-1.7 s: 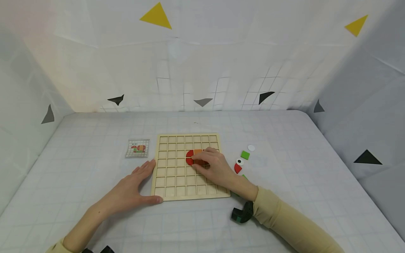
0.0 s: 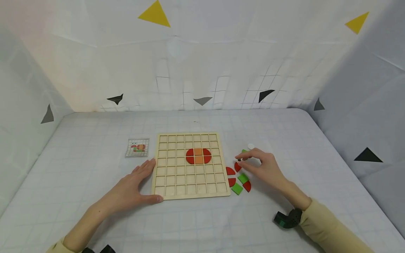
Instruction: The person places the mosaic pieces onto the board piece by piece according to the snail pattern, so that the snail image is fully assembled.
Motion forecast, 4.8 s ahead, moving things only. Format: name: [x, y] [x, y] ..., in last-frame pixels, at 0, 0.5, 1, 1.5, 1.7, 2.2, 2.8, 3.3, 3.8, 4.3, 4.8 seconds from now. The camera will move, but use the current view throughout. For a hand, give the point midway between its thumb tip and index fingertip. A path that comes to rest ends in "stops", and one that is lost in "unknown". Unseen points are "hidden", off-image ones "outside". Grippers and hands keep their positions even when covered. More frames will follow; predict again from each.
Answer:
red quarter-circle tile: [230, 171] [230, 170] [229, 169] [230, 169] [230, 170] [230, 167] [217, 161] [210, 166] stops
right hand: [242, 162] [236, 171] [236, 171] [235, 171] [235, 172] [236, 169] [224, 163] [214, 168] [213, 170] [213, 170] [234, 154]

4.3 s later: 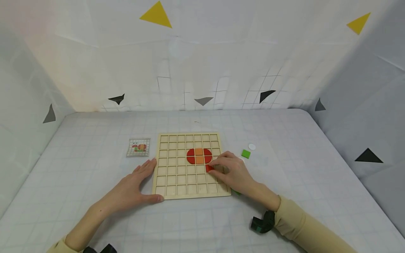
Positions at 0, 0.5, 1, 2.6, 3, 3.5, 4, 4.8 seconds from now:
green square tile: [246, 154] [246, 154] [246, 154] [245, 152] [246, 150] [228, 152] [209, 159] [201, 168]
right hand: [213, 170] [235, 154] [252, 150] [251, 154] [251, 151] [234, 154] [213, 160] [205, 170]

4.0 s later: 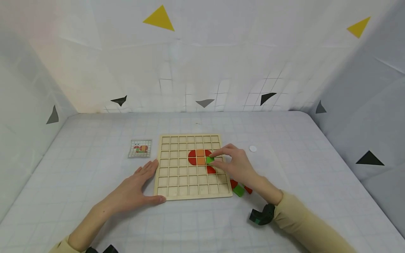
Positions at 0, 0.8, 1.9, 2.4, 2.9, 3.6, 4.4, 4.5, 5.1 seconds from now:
green square tile: [210, 160] [202, 169] stops
green square tile: [245, 180] [245, 180] [245, 180] [245, 180] [245, 180] [245, 171] [245, 167] stops
right hand: [215, 161] [206, 171] [208, 170] [236, 158] [247, 170] [248, 168] stops

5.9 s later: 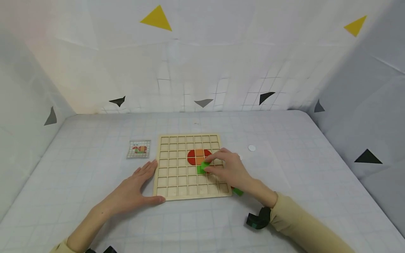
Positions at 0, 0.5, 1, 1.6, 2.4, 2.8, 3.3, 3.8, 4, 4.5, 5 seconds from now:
green square tile: [205, 166] [191, 169] stops
red quarter-circle tile: [235, 165] [235, 165] [235, 165] [235, 165] [235, 165] [235, 165] [235, 164] [235, 163] [235, 163] [226, 161] [196, 168]
right hand: [209, 167] [194, 170] [194, 171] [195, 170] [237, 162] [240, 166] [241, 166] [241, 164] [241, 164] [232, 162] [202, 169]

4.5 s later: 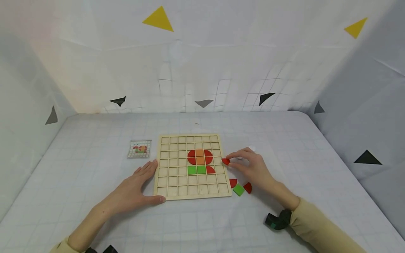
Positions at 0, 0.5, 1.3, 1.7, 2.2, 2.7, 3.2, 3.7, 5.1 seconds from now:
red quarter-circle tile: [226, 162] [196, 168] [182, 170] stops
green square tile: [239, 190] [239, 190] [239, 190] [239, 190] [239, 190] [239, 190] [239, 190] [238, 188] [239, 166]
right hand: [232, 162] [202, 169] [188, 172] [187, 171] [188, 171] [190, 169] [231, 170] [238, 183] [244, 167]

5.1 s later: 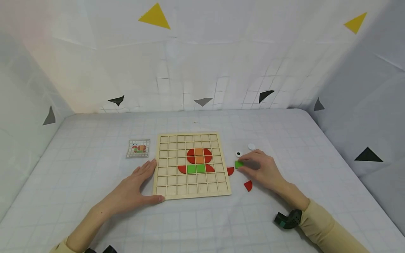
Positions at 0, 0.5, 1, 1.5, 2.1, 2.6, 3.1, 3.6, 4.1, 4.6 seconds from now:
green square tile: [239, 164] [209, 162] [188, 161] [181, 161] stops
right hand: [243, 165] [214, 162] [191, 161] [185, 161] [186, 160] [211, 155] [241, 164] [239, 169] [237, 169] [236, 170]

